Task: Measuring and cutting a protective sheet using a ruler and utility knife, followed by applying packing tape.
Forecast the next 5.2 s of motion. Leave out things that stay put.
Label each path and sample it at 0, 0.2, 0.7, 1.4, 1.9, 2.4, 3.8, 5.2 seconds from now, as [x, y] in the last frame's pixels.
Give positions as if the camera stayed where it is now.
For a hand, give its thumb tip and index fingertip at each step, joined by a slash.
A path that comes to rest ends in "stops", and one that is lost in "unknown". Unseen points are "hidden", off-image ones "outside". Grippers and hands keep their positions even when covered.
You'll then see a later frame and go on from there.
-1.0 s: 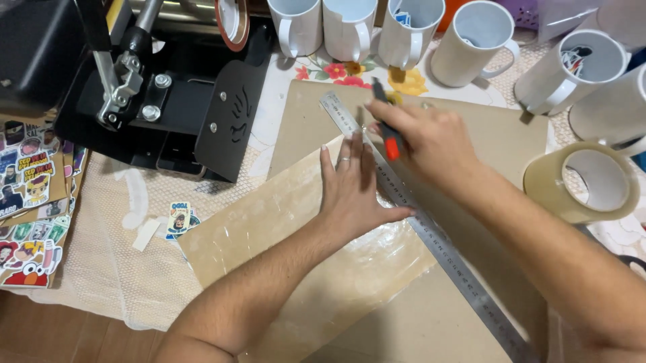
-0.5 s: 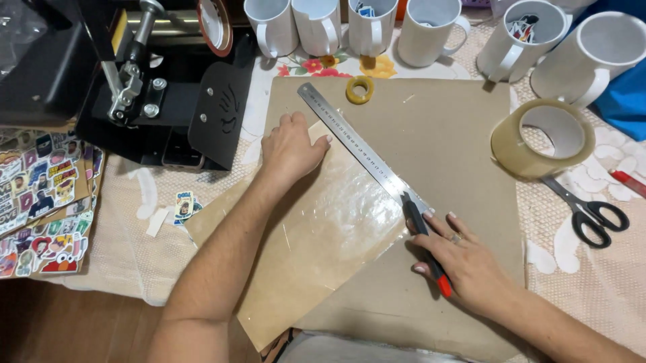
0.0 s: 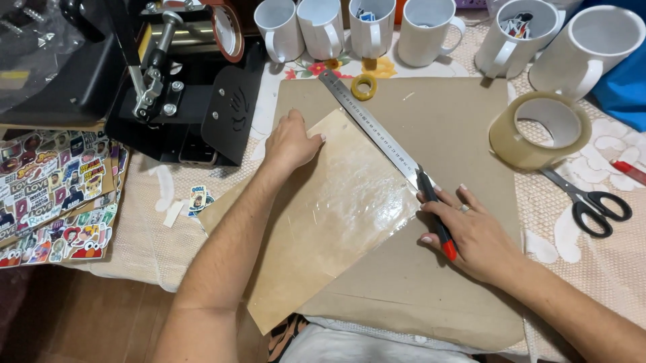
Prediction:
glossy brown protective sheet: [311, 217] [314, 214] [316, 206] [307, 185] [321, 195] [316, 190] [307, 192] [316, 199]
long steel ruler: [416, 179] [419, 178] [427, 179] [449, 185] stops
black and red utility knife: [435, 214] [438, 209] [449, 200] [439, 164] stops
left hand: [317, 137]/[301, 128] [316, 135]/[306, 136] [297, 131]/[295, 137] [269, 120]/[263, 128] [283, 133]/[277, 141] [273, 129]/[266, 135] [242, 129]/[239, 129] [272, 142]/[266, 145]
right hand: [418, 238]/[423, 209] [420, 233]/[425, 205] [445, 212]/[436, 189] [440, 220]/[449, 158] [470, 154]/[460, 156] [460, 180]/[455, 181] [544, 164]/[513, 173] [479, 175]/[484, 136]

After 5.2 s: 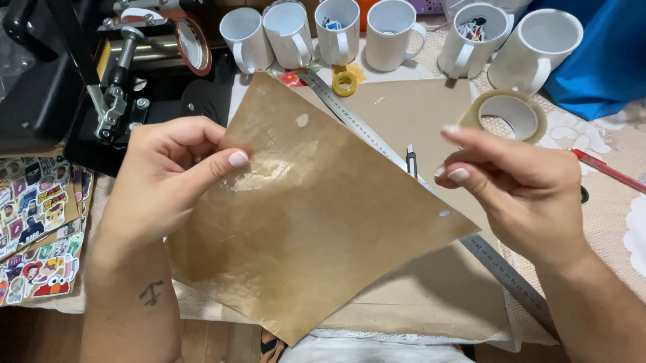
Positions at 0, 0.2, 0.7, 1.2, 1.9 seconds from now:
glossy brown protective sheet: [298, 210] [301, 208] [305, 207] [293, 199] [331, 252]
left hand: [247, 156]/[242, 160] [250, 155]/[242, 161] [257, 159]/[252, 165] [237, 141]/[231, 145] [411, 179]/[418, 153]
right hand: [453, 174]/[454, 136] [440, 185]/[439, 173] [442, 166]/[442, 174] [487, 172]/[498, 165] [483, 181]/[436, 175]

